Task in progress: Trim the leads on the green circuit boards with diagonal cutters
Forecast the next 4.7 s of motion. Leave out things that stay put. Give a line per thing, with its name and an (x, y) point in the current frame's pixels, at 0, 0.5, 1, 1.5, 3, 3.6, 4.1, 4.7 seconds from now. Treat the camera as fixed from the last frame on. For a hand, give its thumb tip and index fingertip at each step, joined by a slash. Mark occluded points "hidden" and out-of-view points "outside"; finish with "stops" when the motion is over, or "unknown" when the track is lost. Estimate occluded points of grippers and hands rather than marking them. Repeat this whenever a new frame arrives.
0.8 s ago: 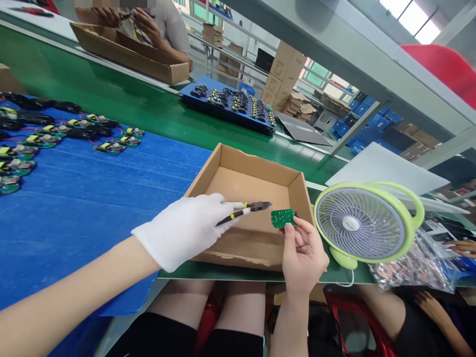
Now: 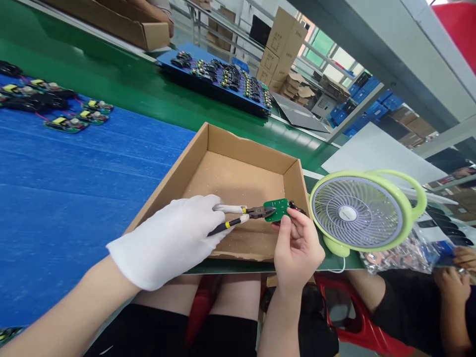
left hand: (219, 224)/(233, 216) (218, 221)/(232, 214) (217, 219)/(224, 216) (213, 222)/(207, 227) (216, 224)/(221, 217) (218, 223)/(230, 215) (218, 223)/(226, 216) (221, 222)/(224, 214)

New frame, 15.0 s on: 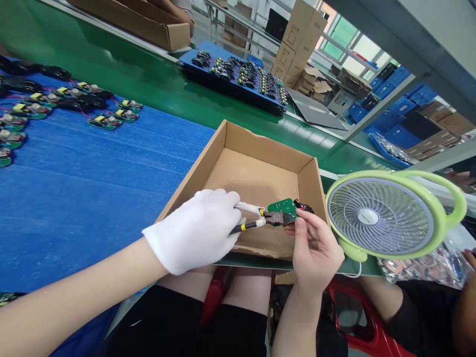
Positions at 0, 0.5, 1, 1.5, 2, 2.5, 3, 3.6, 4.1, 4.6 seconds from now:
diagonal cutters with black and yellow handles: (258, 216) (258, 218) (257, 214) (256, 213) (256, 213) (255, 213) (254, 213) (253, 212) (251, 197) (253, 197)
green circuit board with wires: (283, 211) (283, 211) (282, 206) (281, 206) (282, 206) (281, 205) (280, 205) (278, 205) (278, 206) (271, 212)
left hand: (231, 223)/(237, 220) (230, 222)/(229, 225) (232, 217)/(229, 217) (232, 216)/(230, 217) (233, 216)/(226, 218) (228, 216)/(218, 222) (222, 211)/(220, 218) (228, 213)/(219, 214) (240, 206)/(243, 210) unknown
right hand: (296, 217)/(293, 213) (303, 218)/(294, 211) (296, 217)/(291, 207) (296, 218)/(290, 206) (297, 218)/(290, 206) (296, 218)/(290, 207) (295, 219)/(287, 207) (294, 218)/(286, 207) (292, 219)/(289, 207) (282, 225)/(281, 214)

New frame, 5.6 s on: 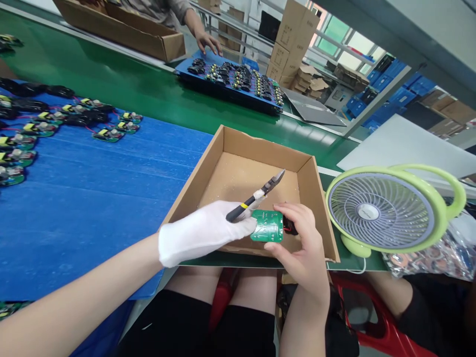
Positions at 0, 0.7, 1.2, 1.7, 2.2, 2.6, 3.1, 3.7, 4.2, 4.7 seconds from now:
diagonal cutters with black and yellow handles: (254, 198) (243, 211) (228, 224) (226, 227) (229, 225) (232, 225) (232, 225) (233, 227) (235, 214) (243, 225)
green circuit board with wires: (266, 226) (273, 222) (270, 224) (269, 224) (273, 223) stops
left hand: (265, 222)/(237, 231) (211, 215)/(238, 210) (193, 225)/(213, 224) (197, 225)/(201, 231) (199, 223)/(205, 228) (209, 222)/(218, 228) (208, 224)/(219, 226) (204, 223)/(208, 228) (217, 213)/(229, 214) (222, 226)/(224, 225)
right hand: (261, 239)/(270, 210) (265, 227)/(275, 213) (258, 227)/(276, 224) (254, 233)/(276, 224) (256, 231)/(278, 224) (257, 231)/(280, 222) (260, 230)/(280, 221) (261, 232)/(280, 221) (261, 229)/(282, 220) (265, 226)/(280, 222)

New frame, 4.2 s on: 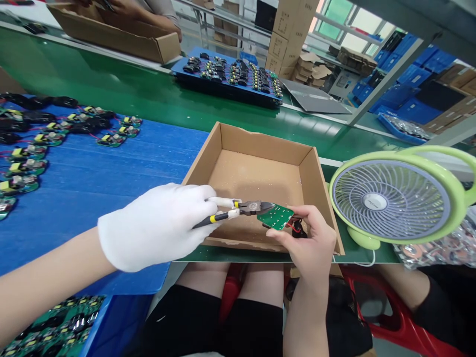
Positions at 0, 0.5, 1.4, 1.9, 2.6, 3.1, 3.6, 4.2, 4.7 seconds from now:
diagonal cutters with black and yellow handles: (233, 210) (242, 221) (234, 225) (234, 226) (235, 225) (235, 224) (237, 220) (237, 222) (243, 209)
left hand: (214, 209)/(228, 210) (220, 222)/(223, 221) (203, 218)/(210, 220) (207, 220)/(212, 221) (206, 219)/(209, 222) (207, 225)/(214, 226) (210, 219)/(215, 222) (209, 222)/(216, 224) (222, 211)/(235, 208)
right hand: (259, 224)/(281, 214) (264, 220)/(280, 216) (257, 229)/(275, 221) (253, 234)/(273, 221) (253, 231)/(276, 221) (272, 222)/(282, 221) (278, 222)/(280, 204) (276, 221)/(278, 206) (270, 220)/(279, 210)

